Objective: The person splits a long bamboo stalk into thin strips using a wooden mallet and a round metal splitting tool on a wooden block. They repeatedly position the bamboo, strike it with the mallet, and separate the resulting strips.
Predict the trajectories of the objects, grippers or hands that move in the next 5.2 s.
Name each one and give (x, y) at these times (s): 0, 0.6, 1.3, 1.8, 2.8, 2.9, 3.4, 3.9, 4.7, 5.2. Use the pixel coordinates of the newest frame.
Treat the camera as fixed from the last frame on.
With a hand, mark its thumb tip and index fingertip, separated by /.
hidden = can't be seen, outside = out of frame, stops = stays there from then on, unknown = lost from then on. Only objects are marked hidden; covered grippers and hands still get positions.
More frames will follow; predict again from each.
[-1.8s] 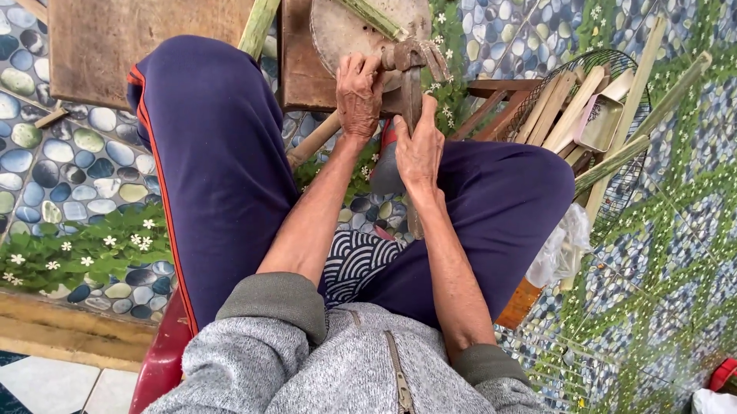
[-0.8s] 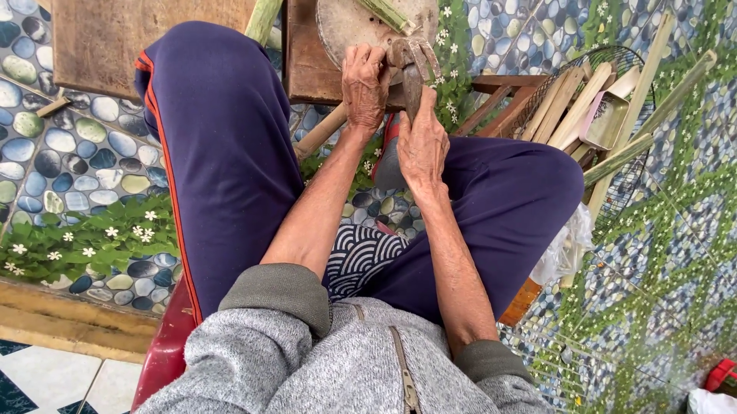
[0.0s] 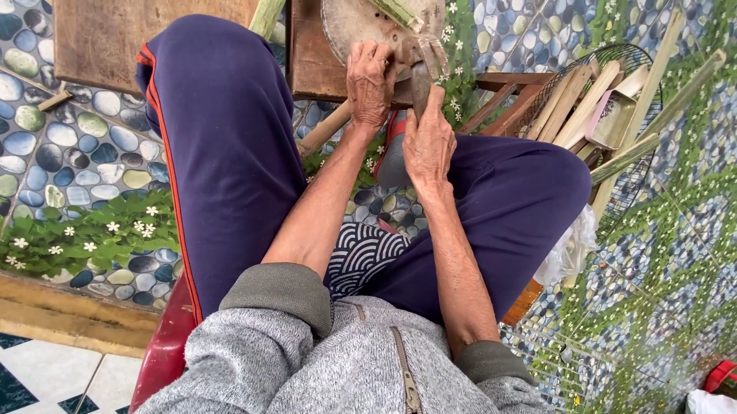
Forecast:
claw hammer with wooden handle: (421, 101) (431, 109) (429, 117) (449, 115) (416, 111) (417, 113) (414, 108) (415, 108) (416, 115) (457, 124)
tan bamboo strip: (343, 114) (352, 111) (349, 108) (350, 99) (353, 128) stops
L-shaped green bamboo frame: (382, 5) (382, 5) (382, 5) (382, 5) (382, 5) (382, 5) outside outside outside outside
left hand: (397, 63)/(390, 62) (400, 63)/(394, 64) (383, 87)/(394, 57) (386, 58)/(396, 50) outside outside (273, 36)/outside outside (134, 43)/(97, 15) (355, 143)/(352, 150)
right hand: (413, 110)/(432, 90) (417, 107)/(437, 92) (416, 112)/(433, 101) (437, 104)/(449, 101) (407, 117)/(423, 102) (409, 117)/(424, 105) (404, 113)/(425, 84) (403, 111)/(419, 100) (405, 114)/(421, 107) (446, 64)/(444, 83)

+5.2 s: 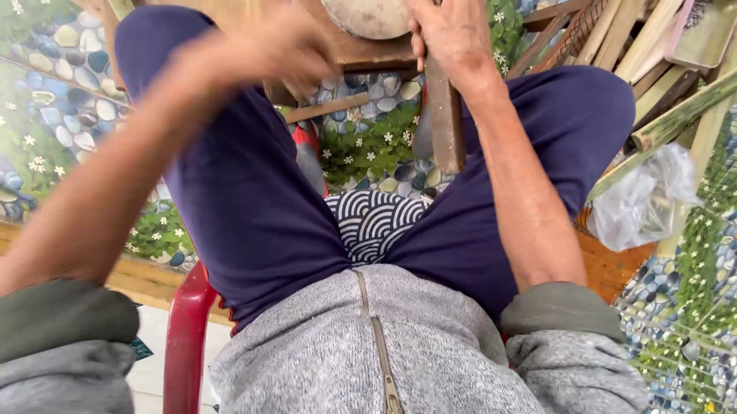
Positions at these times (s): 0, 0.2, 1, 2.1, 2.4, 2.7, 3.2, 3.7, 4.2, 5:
claw hammer with wooden handle: (441, 63) (457, 43) outside (485, 4) (446, 15) (438, 22) (436, 23) (426, 23) stops
tan bamboo strip: (326, 108) (326, 108) (306, 87) (395, 19) (376, 6) (349, 17) (353, 22) (349, 30) (342, 31) (337, 30)
left hand: (348, 106)/(350, 115) (369, 141)/(369, 140) (328, 116)/(326, 128) (385, 44)/(381, 54) (381, 49)/(372, 67) (376, 43)/(376, 67) (373, 42)/(373, 68) stops
right hand: outside/(416, 19) outside outside outside outside (420, 4)/outside outside (411, 12)/outside (413, 1)/outside (415, 12)/outside

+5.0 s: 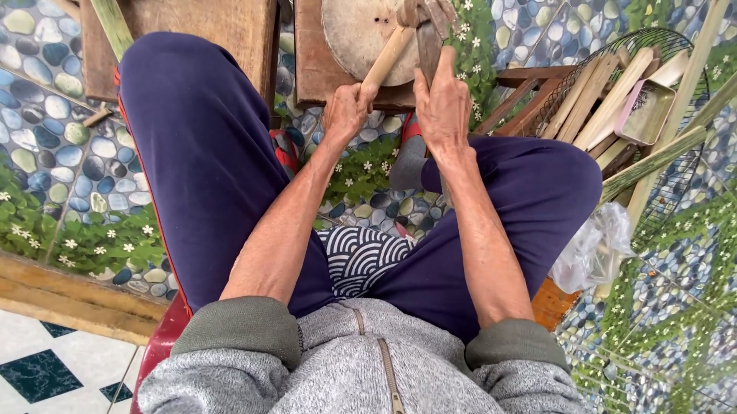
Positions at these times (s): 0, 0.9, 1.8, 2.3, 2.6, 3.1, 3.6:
claw hammer with wooden handle: (433, 80) (438, 78) (444, 77) (447, 77) (441, 91) (447, 76) (441, 75)
tan bamboo strip: (367, 90) (366, 90) (368, 87) (367, 90) (371, 90) (392, 51) (417, 59)
left hand: (373, 88)/(367, 109) (372, 91)/(368, 108) (376, 85)/(368, 107) (374, 85)/(368, 109) (374, 92)/(372, 112) (394, 34)/(394, 90) (399, 45)/(399, 112)
right hand: (421, 67)/(436, 59) (422, 66)/(451, 44) (429, 65)/(452, 52) (429, 61)/(452, 51) (423, 70)/(435, 69) (440, 54)/(444, 62) (432, 57)/(445, 50)

